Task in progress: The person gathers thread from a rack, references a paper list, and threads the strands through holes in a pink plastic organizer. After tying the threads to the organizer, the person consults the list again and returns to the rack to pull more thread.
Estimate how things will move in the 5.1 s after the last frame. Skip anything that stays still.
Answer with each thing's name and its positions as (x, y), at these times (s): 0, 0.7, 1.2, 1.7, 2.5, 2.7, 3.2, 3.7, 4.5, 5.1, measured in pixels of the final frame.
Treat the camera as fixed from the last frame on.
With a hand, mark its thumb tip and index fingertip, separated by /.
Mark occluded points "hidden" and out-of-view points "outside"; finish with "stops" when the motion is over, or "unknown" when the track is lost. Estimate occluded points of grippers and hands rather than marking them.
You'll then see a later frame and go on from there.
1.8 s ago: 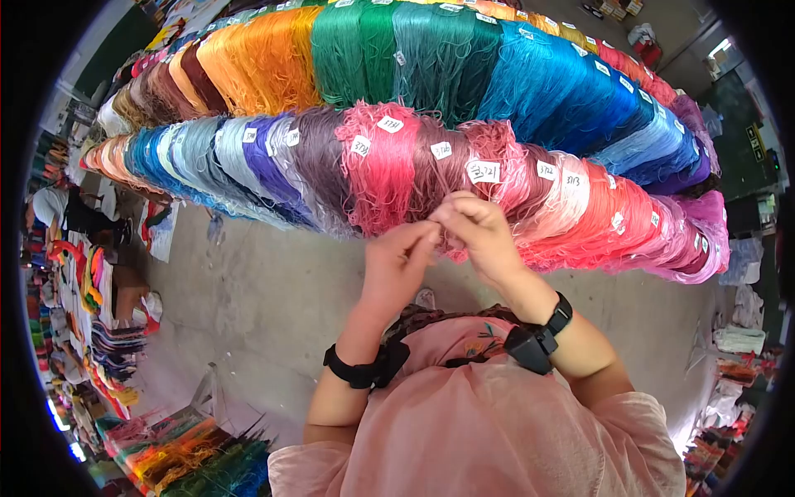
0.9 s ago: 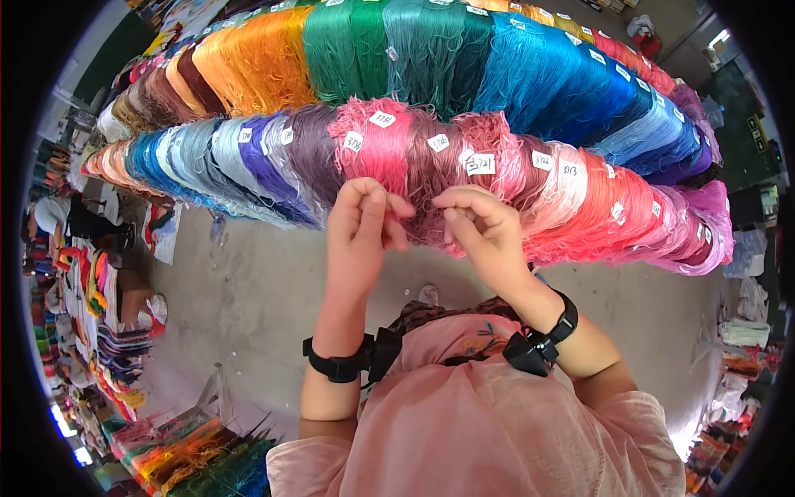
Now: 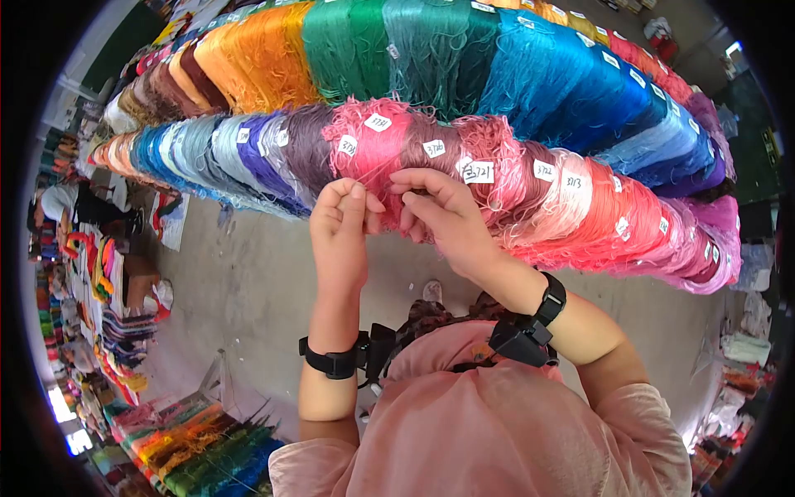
dusty rose thread strand: (383, 184) (352, 185) (361, 202) (382, 199) (356, 223) (365, 321) outside outside outside outside
left hand: (362, 186)/(368, 188) (371, 198)/(380, 197) (369, 180)/(382, 184) (395, 193)/(388, 185) (395, 227)/(400, 236) (378, 407)/(389, 409) outside outside outside outside
right hand: (408, 197)/(393, 182) (413, 207)/(388, 179) (415, 214)/(400, 209) (433, 210)/(419, 213) (444, 275)/(425, 246) (443, 296)/(431, 287) outside unknown

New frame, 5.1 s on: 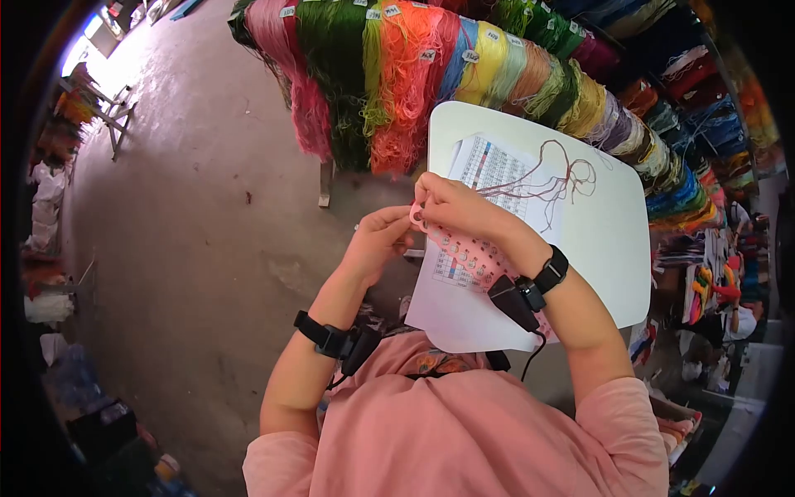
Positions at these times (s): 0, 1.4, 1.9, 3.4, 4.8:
pink plastic thread organizer: (475, 257) (529, 257) (536, 261) (536, 261) hidden
dusty rose thread strand: (547, 184) (385, 232) (446, 223) hidden hidden
left hand: (409, 217)/(420, 214) (211, 263)/(214, 274) (315, 364)/(317, 364) (437, 264)/(445, 234) unknown
right hand: (424, 210)/(424, 203) (442, 232)/(439, 219) (492, 229)/(494, 208) (529, 231)/(523, 207) unknown

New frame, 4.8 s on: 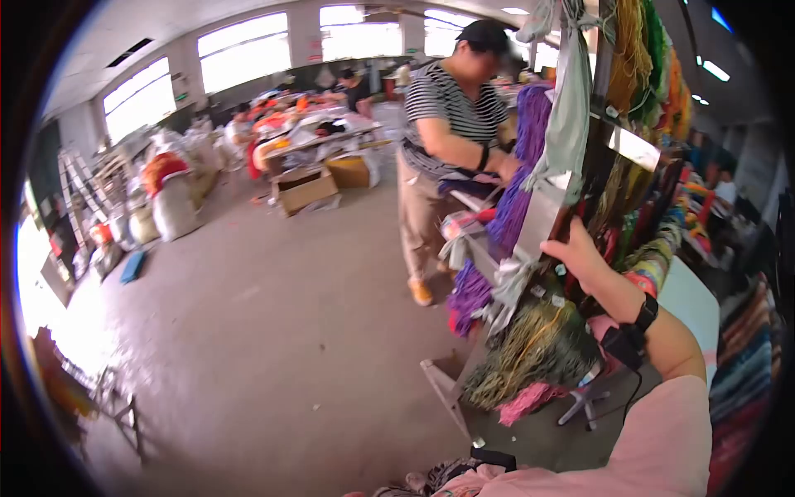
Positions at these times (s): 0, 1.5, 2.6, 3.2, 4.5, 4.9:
dark mauve thread strand: hidden hidden hidden hidden (620, 32) (606, 24)

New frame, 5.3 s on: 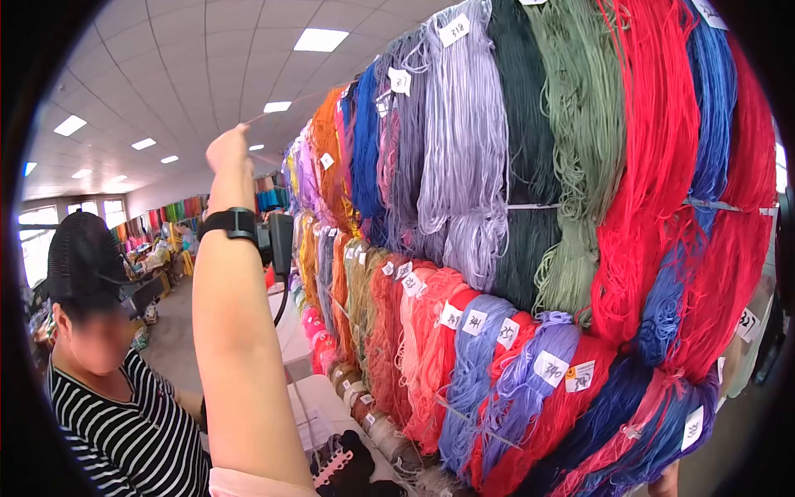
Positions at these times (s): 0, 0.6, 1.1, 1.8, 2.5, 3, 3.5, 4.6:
dark mauve thread strand: (286, 107) (294, 148) (318, 197) (341, 194) (214, 225) hidden hidden hidden
left hand: (248, 121)/(246, 124) (266, 164)/(267, 167) (292, 193)/(306, 202) (312, 191)/(326, 192) (184, 265)/(187, 263) unknown
right hand: (663, 463)/(666, 432) (663, 459)/(667, 431) (663, 457)/(669, 430) (665, 460)/(666, 432) (667, 455)/(664, 431) (661, 446)/(663, 420) unknown

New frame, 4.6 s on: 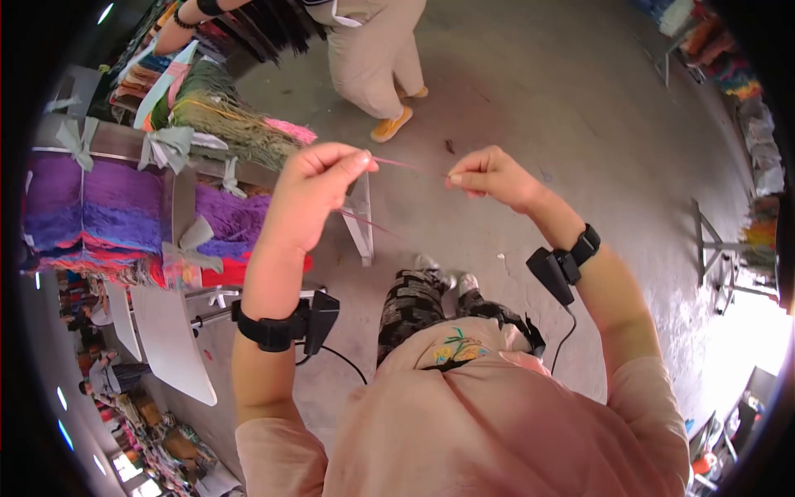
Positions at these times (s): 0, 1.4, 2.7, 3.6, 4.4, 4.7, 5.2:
pink plastic thread organizer: hidden hidden outside (169, 16) (118, 72) (113, 84) (118, 94)
printed paper list: hidden hidden outside (170, 31) (134, 100) (134, 110) (136, 119)
dark mauve thread strand: (400, 164) outside outside (198, 37) (134, 104) (114, 133) (132, 135)
left hand: (365, 156)/(371, 164) outside outside (190, 39)/(183, 49) (148, 90)/(142, 101) (147, 91)/(141, 102) (141, 105)/(141, 108)
right hand: (455, 180)/(452, 186) outside outside (177, 45)/(180, 46) (103, 105)/(102, 107) (127, 115)/(128, 117) (139, 112)/(139, 113)

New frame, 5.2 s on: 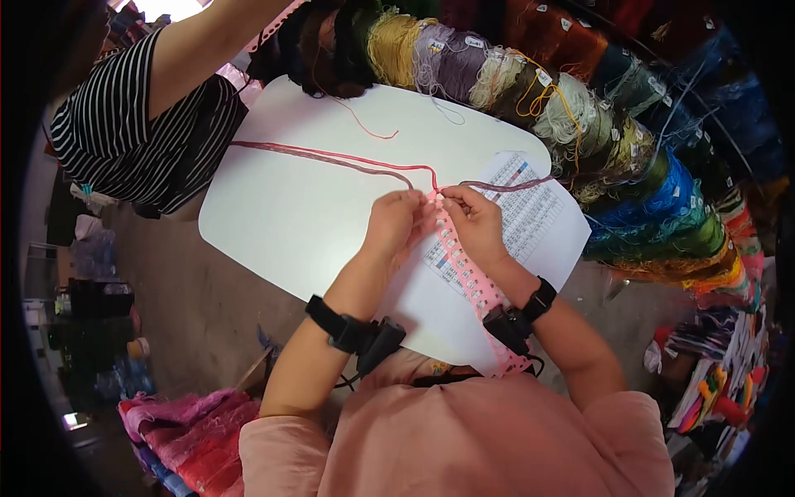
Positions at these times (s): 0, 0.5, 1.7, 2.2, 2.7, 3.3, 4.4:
pink plastic thread organizer: (465, 271) (485, 270) (493, 282) (503, 282) (514, 296) (501, 282) (400, 448)
printed paper list: (503, 236) (503, 236) (503, 236) (503, 236) (503, 236) (503, 245) (391, 301)
dusty rose thread strand: (335, 162) (335, 162) (335, 162) (335, 162) (335, 162) (335, 162) (250, 222)
dark mauve thread strand: (515, 186) (518, 183) (511, 190) (339, 234) (374, 246) hidden hidden
left hand: (415, 196)/(424, 197) (425, 212)/(432, 217) (375, 215)/(387, 211) (255, 248)/(258, 262) (320, 237)/(326, 227) (477, 195)/(491, 173) (326, 270)/(330, 257)
right hand: (447, 202)/(446, 196) (445, 200)/(443, 200) (442, 215)/(436, 208) (435, 233)/(430, 209) (448, 265)/(446, 226) (452, 295)/(453, 252) (433, 362)/(392, 347)

